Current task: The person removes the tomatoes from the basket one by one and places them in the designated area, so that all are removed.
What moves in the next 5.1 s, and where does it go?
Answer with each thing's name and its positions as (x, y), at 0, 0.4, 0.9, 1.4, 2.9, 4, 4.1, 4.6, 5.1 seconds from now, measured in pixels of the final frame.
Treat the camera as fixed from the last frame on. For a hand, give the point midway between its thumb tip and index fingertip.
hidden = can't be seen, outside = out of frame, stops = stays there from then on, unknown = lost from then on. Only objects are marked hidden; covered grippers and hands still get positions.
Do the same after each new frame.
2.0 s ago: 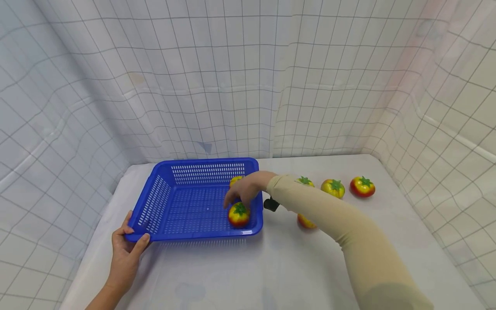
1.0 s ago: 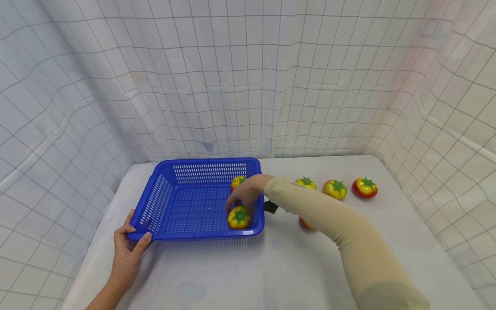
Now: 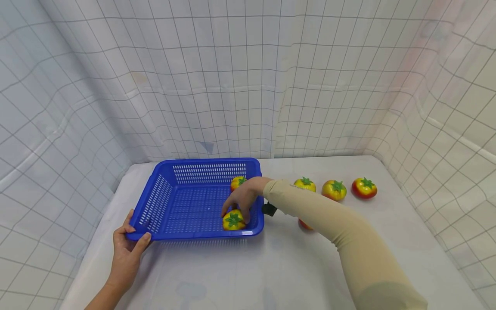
yellow-red toy tomato: (234, 220) (233, 220) (231, 215) (230, 204) (270, 186) (309, 191) (314, 192) (333, 200) (338, 207)
right hand: (226, 220) (225, 220) (224, 213) (223, 201) (263, 184) (303, 189) (310, 190) (327, 198) (333, 206)

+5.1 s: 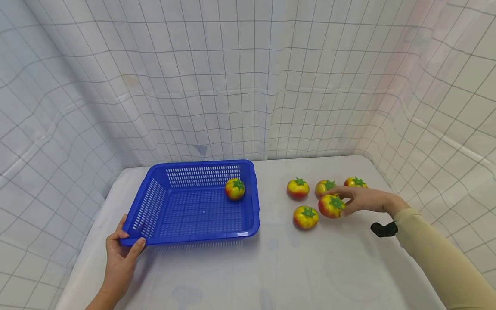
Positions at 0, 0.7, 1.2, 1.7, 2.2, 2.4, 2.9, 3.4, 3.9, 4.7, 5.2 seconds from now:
yellow-red toy tomato: (331, 206) (335, 213) stops
right hand: (326, 205) (330, 212) (330, 213) (330, 213) (330, 213) (330, 213) (329, 213) (330, 213) (332, 213) (343, 204) (325, 188)

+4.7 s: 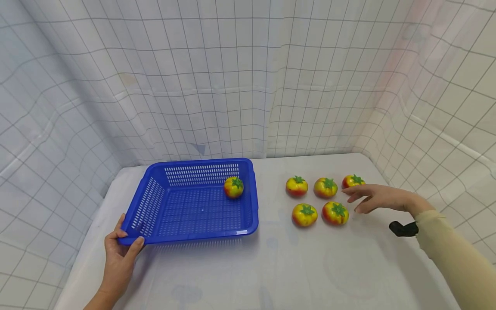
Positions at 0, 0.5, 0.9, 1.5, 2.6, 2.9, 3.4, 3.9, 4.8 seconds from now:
right hand: (342, 201) (324, 186) (305, 181) (274, 173) (234, 171) (225, 174) (221, 180) (217, 184) (216, 191)

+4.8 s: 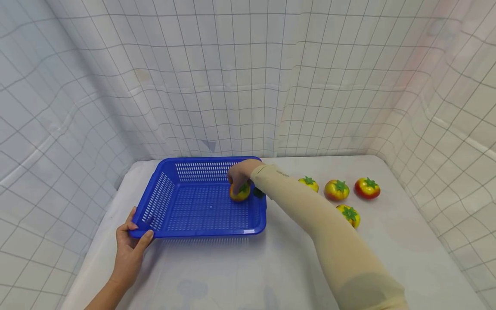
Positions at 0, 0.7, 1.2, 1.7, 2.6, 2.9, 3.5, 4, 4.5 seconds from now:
yellow-red toy tomato: (239, 191) (239, 194) (238, 196) (237, 196) (236, 198) (233, 198) (227, 187) (234, 180) (253, 178)
right hand: (225, 189) (222, 190) (230, 190) (229, 194) (228, 197) (226, 196) (220, 187) (227, 178) (246, 176)

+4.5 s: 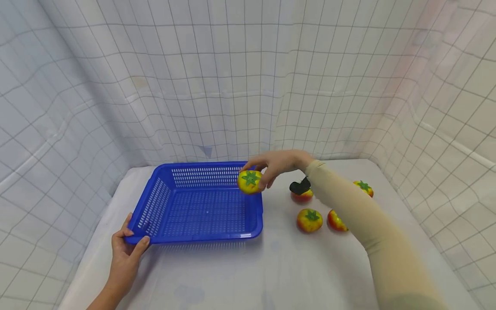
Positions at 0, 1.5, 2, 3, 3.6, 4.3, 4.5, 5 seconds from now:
yellow-red toy tomato: (250, 182) (305, 185) (329, 189) (355, 197) (366, 203) (371, 210) (372, 212) (373, 215)
right hand: (243, 180) (299, 182) (323, 187) (348, 194) (361, 200) (366, 208) (367, 210) (366, 213)

